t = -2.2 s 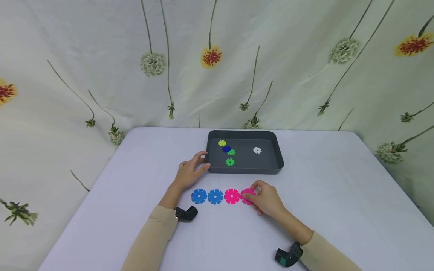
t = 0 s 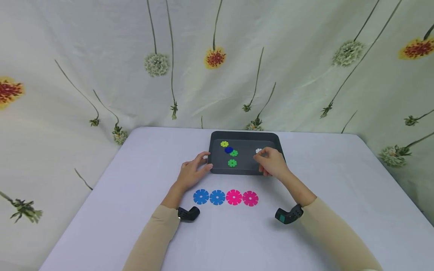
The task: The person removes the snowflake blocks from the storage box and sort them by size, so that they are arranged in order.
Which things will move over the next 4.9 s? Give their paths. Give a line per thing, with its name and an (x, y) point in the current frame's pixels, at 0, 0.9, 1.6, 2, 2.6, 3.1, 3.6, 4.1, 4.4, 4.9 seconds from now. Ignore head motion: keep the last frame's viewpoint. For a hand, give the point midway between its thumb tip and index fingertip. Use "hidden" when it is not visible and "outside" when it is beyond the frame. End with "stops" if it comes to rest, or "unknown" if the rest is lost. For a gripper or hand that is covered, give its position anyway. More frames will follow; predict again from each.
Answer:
right hand: (247, 157) (251, 148) (252, 151) (252, 152) (250, 150) (249, 151) (249, 149) (250, 148) (248, 148) (247, 154)

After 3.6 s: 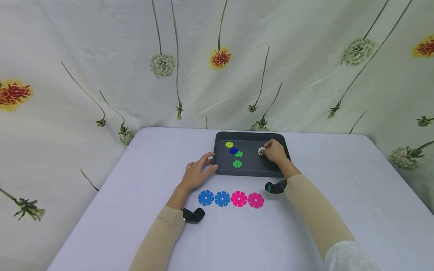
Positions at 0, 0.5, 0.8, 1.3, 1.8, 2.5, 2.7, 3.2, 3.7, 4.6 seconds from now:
small white snowflake block: (262, 151) (262, 151) (261, 152) (261, 159) (263, 170) (268, 188) (268, 192) (270, 198) stops
right hand: (255, 149) (255, 149) (254, 149) (253, 155) (254, 167) (258, 183) (259, 188) (259, 194) stops

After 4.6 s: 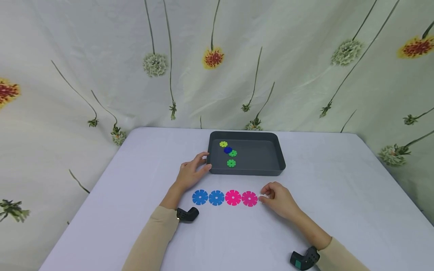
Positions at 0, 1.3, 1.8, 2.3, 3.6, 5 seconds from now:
small green snowflake block: (231, 163) (231, 163) (231, 163) (231, 163) (232, 161) (244, 160)
right hand: (252, 195) (238, 166) (229, 156) (224, 159) (225, 160) (237, 158)

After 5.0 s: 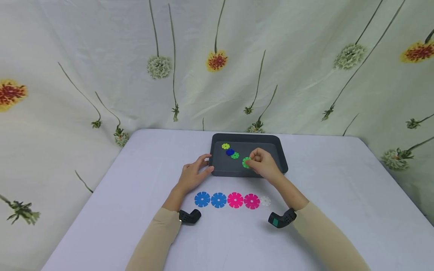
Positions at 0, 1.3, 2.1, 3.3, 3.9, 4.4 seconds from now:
small green snowflake block: (247, 163) (272, 188) (277, 200) stops
right hand: (240, 160) (264, 186) (268, 197) (269, 197) (268, 192) (260, 177)

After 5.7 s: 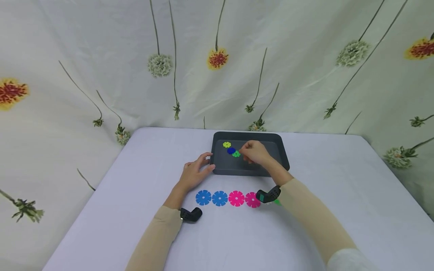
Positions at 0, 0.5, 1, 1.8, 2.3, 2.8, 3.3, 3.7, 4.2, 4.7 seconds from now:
small green snowflake block: (236, 154) (236, 154) (236, 155) (237, 154) (240, 152) (246, 156) (254, 162) (260, 169) (271, 177) (282, 187)
right hand: (232, 152) (230, 150) (228, 151) (230, 153) (231, 151) (237, 154) (246, 160) (252, 167) (263, 176) (274, 185)

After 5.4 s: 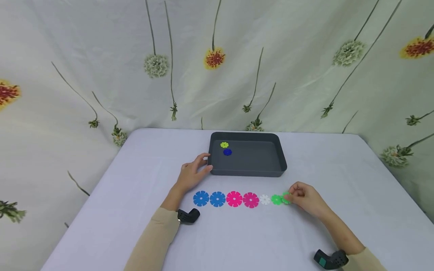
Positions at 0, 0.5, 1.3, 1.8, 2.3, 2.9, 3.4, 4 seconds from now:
right hand: (278, 195) (279, 196) (279, 197) (280, 196) (275, 186) (257, 169) (244, 160) (231, 150)

